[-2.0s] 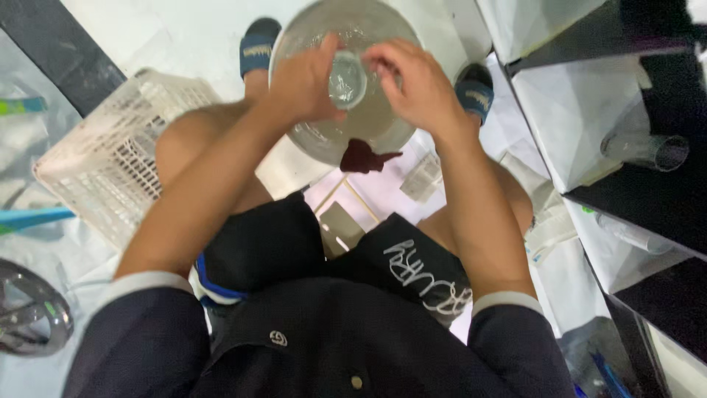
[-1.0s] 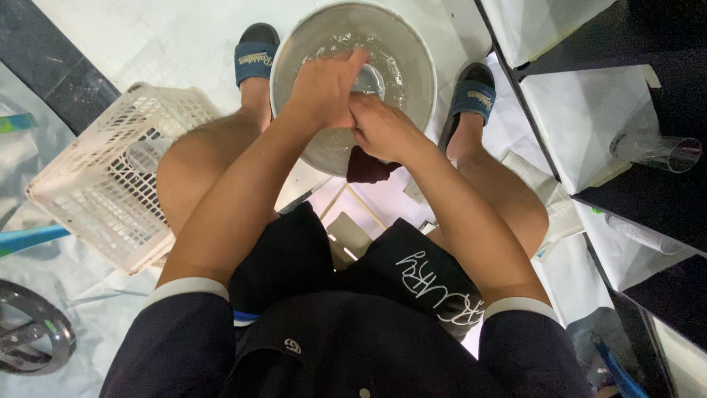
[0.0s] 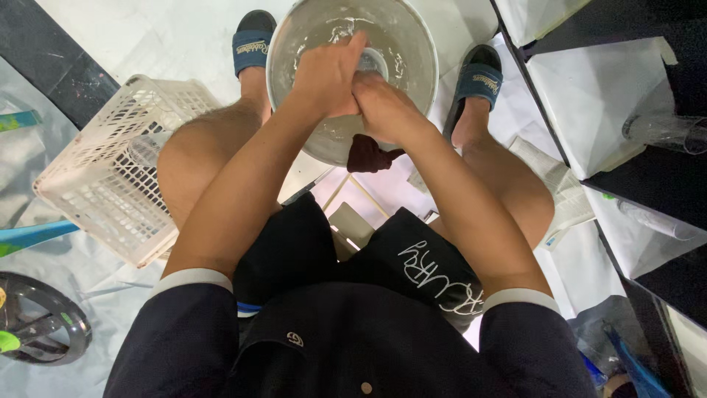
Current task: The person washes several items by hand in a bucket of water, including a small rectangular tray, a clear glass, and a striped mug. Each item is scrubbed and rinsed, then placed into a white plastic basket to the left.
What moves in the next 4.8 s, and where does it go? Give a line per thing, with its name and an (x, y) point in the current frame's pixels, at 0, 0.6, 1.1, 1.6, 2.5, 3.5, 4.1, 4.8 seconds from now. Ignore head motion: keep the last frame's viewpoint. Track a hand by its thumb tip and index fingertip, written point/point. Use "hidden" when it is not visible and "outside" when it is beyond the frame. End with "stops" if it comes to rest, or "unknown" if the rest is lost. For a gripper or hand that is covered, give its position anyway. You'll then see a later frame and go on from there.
striped mug: (365, 70) (367, 68) (349, 83) (332, 99) (358, 82) (369, 73) (351, 83) (353, 73)
left hand: (358, 97)/(363, 43) (357, 100)/(364, 45) (349, 118)/(348, 54) (335, 134)/(329, 77) (348, 76)/(343, 43) (380, 72)/(365, 41) (363, 63)/(349, 46) (363, 62)/(364, 33)
right hand: (370, 110)/(351, 91) (374, 111)/(353, 94) (391, 105)/(372, 82) (378, 103)/(373, 76) (373, 64)/(364, 81) (390, 55)/(352, 63) (373, 57)/(343, 70) (345, 85)/(352, 59)

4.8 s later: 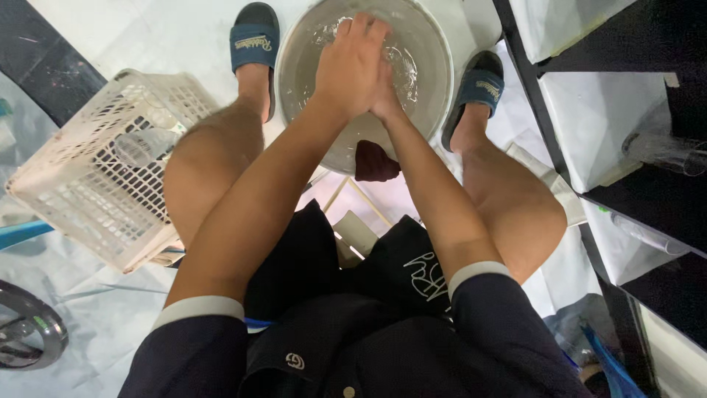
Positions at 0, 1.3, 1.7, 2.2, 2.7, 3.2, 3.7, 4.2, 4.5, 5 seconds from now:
striped mug: (365, 69) (414, 91) (400, 70) (392, 79) (401, 68) (379, 79) (365, 78) (364, 82) (378, 77) (401, 71)
left hand: (382, 63)/(387, 32) (420, 113)/(412, 51) (421, 68)/(402, 57) (410, 51)/(400, 63) (417, 92)/(407, 41) (384, 98)/(364, 47) (383, 91)/(357, 53) (375, 100)/(363, 58) (366, 105)/(387, 50) (398, 107)/(409, 38)
right hand: (350, 77)/(359, 50) (437, 49)/(399, 68) (441, 44)/(416, 16) (434, 37)/(411, 13) (426, 37)/(406, 38) (449, 83)/(450, 52) (425, 111)/(427, 78) (428, 116)/(429, 81) (436, 102)/(426, 77) (432, 108)/(405, 83)

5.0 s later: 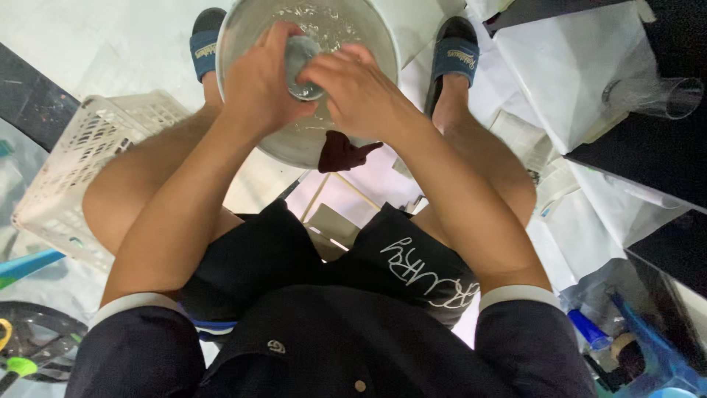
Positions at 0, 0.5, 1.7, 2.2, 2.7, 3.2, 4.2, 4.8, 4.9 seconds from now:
striped mug: (300, 67) (318, 67) (310, 64) (313, 65) (318, 59) (321, 53) (305, 93) stops
left hand: (314, 103)/(297, 34) (318, 104)/(313, 40) (312, 96)/(304, 28) (318, 100)/(307, 32) (317, 94)/(308, 25) (318, 93)/(307, 40) (303, 121)/(295, 55) (318, 113)/(293, 76) (316, 102)/(292, 79)
right hand: (342, 98)/(305, 79) (337, 117)/(322, 111) (331, 105)/(301, 72) (332, 102)/(296, 72) (330, 98)/(303, 74) (336, 99)/(308, 81) (357, 96)/(330, 67) (344, 94)/(324, 64) (343, 97)/(324, 65)

